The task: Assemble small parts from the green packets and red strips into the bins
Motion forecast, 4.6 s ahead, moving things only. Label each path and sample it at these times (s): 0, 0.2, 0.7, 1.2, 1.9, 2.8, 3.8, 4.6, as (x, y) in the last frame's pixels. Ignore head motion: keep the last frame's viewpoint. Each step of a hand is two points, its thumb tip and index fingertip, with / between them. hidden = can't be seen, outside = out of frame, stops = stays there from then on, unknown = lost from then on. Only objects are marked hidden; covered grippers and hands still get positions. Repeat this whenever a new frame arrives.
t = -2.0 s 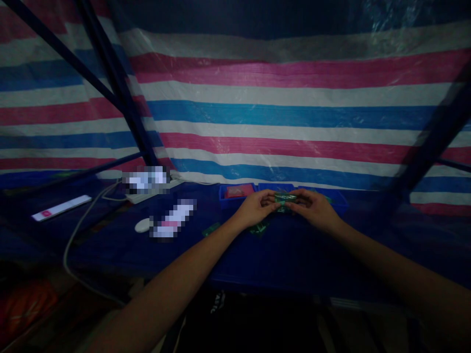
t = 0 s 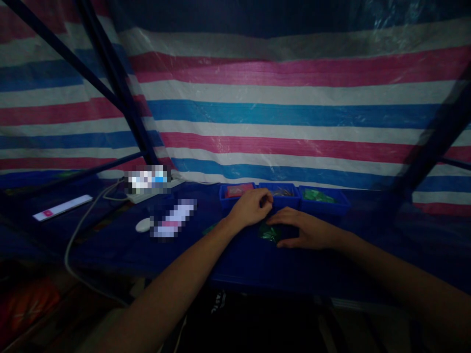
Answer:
small green packet: (268, 232) (265, 233) (267, 235) (282, 202) (282, 202) (283, 198) (285, 199) (281, 201)
left hand: (269, 204)/(273, 204) (270, 205)/(275, 204) (270, 205)/(276, 201) (281, 206)/(282, 200) (282, 205)/(281, 196) (279, 203)/(280, 192) (283, 207)/(282, 202) (283, 208)/(282, 201)
right hand: (282, 247)/(268, 226) (281, 239)/(269, 232) (277, 243)/(265, 238) (286, 205)/(287, 199) (286, 207)/(287, 200) (291, 199)/(293, 194) (287, 205)/(290, 196) (285, 206)/(286, 200)

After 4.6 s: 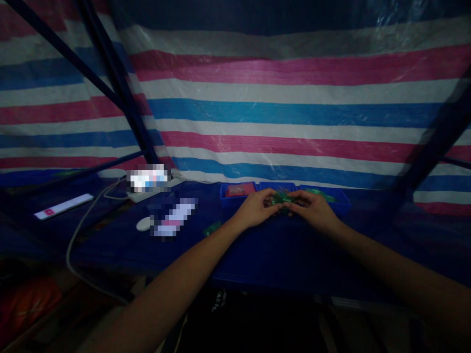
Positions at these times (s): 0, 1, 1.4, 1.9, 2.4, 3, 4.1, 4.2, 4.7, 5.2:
small green packet: (281, 200) (281, 199) (309, 192) hidden hidden hidden hidden hidden hidden hidden
small green packet: (212, 228) (212, 228) (212, 228) (208, 227) (203, 225) (253, 231) (283, 203) (282, 204) (282, 207) (280, 203)
left hand: (283, 207)/(282, 201) (283, 208)/(280, 182) (280, 206)/(282, 194) (252, 225)/(254, 211) (216, 235)/(240, 222) (246, 235)/(261, 228) (278, 205)/(276, 201) (279, 207)/(277, 202) (282, 208)/(281, 206) (273, 196)/(275, 200)
right hand: (286, 205)/(286, 200) (286, 205)/(286, 201) (312, 189)/(308, 187) (305, 190)/(309, 184) (282, 214)/(276, 203) (279, 218)/(273, 207) (285, 206)/(287, 200) (284, 208)/(287, 204) (283, 215)/(284, 202) (286, 205)/(288, 201)

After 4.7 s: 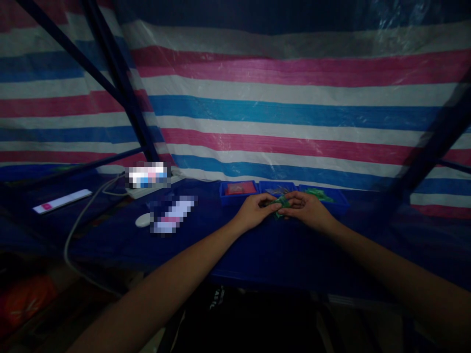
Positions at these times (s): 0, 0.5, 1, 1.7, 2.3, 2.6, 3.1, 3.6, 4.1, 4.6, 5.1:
small green packet: (282, 205) (280, 201) (279, 203) (276, 203) (296, 195) (310, 195) hidden hidden hidden hidden hidden
blue plastic bin: (324, 199) (324, 199) (324, 199) (324, 199) (324, 199) (324, 199) (322, 199) (326, 200) (323, 206) (296, 203) (289, 197)
pile of green packets: (319, 195) (319, 195) (319, 195) (319, 195) (319, 195) (319, 195) (319, 195) (323, 196) (321, 204) (298, 206) (285, 204)
left hand: (281, 207)/(280, 205) (273, 194)/(274, 199) (279, 207)/(277, 198) (281, 210)/(280, 204) (278, 210)/(273, 204) (278, 210)/(275, 206) (278, 210)/(276, 208) (278, 210)/(276, 209) (282, 216)/(279, 206) (291, 238)/(286, 191) (287, 235)/(277, 189)
right hand: (282, 213)/(284, 201) (286, 204)/(288, 200) (284, 205)/(284, 199) (281, 214)/(279, 204) (294, 199)/(289, 194) (314, 191)/(314, 192) (318, 187)/(317, 187) (336, 211)/(329, 186) (343, 213)/(324, 185) (317, 215)/(304, 176) (303, 208)/(304, 167)

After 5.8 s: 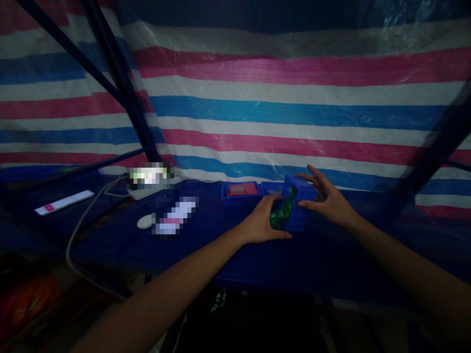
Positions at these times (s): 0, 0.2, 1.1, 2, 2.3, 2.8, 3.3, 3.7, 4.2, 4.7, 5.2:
blue plastic bin: (297, 202) (295, 201) (287, 200) (286, 202) (284, 203) (314, 187) (326, 181) (331, 190) (335, 196) stops
blue plastic bin: (272, 189) (272, 189) (272, 189) (272, 189) (272, 189) (272, 189) (272, 189) (272, 189) (272, 189) (272, 189) (285, 193)
pile of green packets: (282, 211) (279, 215) (276, 217) (276, 222) (279, 225) (286, 221) (281, 220) (274, 217) (272, 215) (273, 230) (270, 229)
left hand: (293, 241)/(286, 197) (293, 243)/(288, 200) (295, 235)/(285, 187) (295, 235)/(293, 201) (293, 237)/(296, 209) (294, 236)/(294, 217) (287, 236)/(290, 218) (279, 234)/(281, 216) (279, 224)/(279, 218) (286, 233)/(292, 222) (282, 234)/(277, 225)
right hand: (300, 205)/(308, 166) (296, 208)/(307, 168) (286, 212)/(293, 173) (283, 217)/(288, 179) (283, 219)/(286, 181) (311, 185)/(317, 161) (329, 178)/(345, 158) (336, 198)/(333, 178) (336, 182)/(333, 178) (296, 204)/(291, 196) (295, 201)/(294, 197)

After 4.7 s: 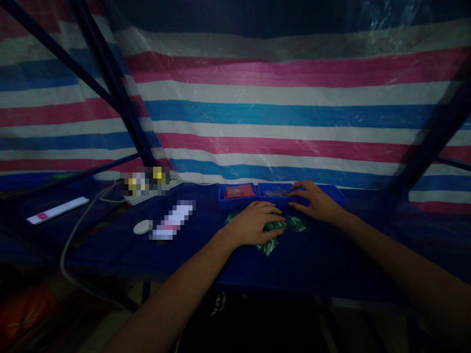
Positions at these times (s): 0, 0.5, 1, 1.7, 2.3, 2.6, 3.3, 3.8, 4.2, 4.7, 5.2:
blue plastic bin: (276, 194) (277, 195) (283, 185) (283, 192) (296, 183) (302, 179) (300, 191) (298, 205) (300, 204) (297, 200) (287, 202)
pile of green packets: (268, 231) (265, 231) (233, 219) stops
pile of clear packets of small parts: (275, 192) (275, 192) (283, 182) (280, 189) (294, 177) (300, 171) (296, 184) (289, 204) (285, 213) (285, 222) (290, 233)
left hand: (283, 234)/(289, 223) (279, 235)/(275, 226) (267, 210)/(270, 196) (276, 208)/(254, 172) (319, 250)/(325, 234) (303, 235)/(303, 226) (276, 226)/(271, 221) (278, 225)/(275, 217) (283, 219)/(276, 222) (291, 229)/(298, 203) (302, 244)/(306, 220)
right hand: (293, 204)/(288, 197) (292, 201)/(291, 198) (297, 194)/(298, 192) (300, 200)/(301, 168) unknown

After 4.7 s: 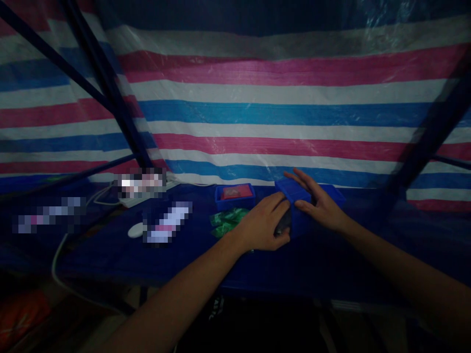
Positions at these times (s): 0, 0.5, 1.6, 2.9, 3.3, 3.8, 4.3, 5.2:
blue plastic bin: (294, 201) (284, 203) (312, 186) (275, 193) stops
pile of clear packets of small parts: (283, 224) (289, 235) (288, 233) (291, 231) (284, 232) stops
left hand: (289, 231)/(295, 203) (301, 246)/(304, 221) (300, 248)/(303, 227) (305, 253)/(307, 220) (251, 196)/(248, 184) (244, 202)/(241, 187) (247, 199)/(242, 189) (254, 190)/(236, 183)
right hand: (296, 205)/(295, 170) (282, 218)/(282, 179) (315, 177)/(325, 152) (295, 197)/(289, 192) (299, 200)/(292, 187) (296, 198)/(290, 195) stops

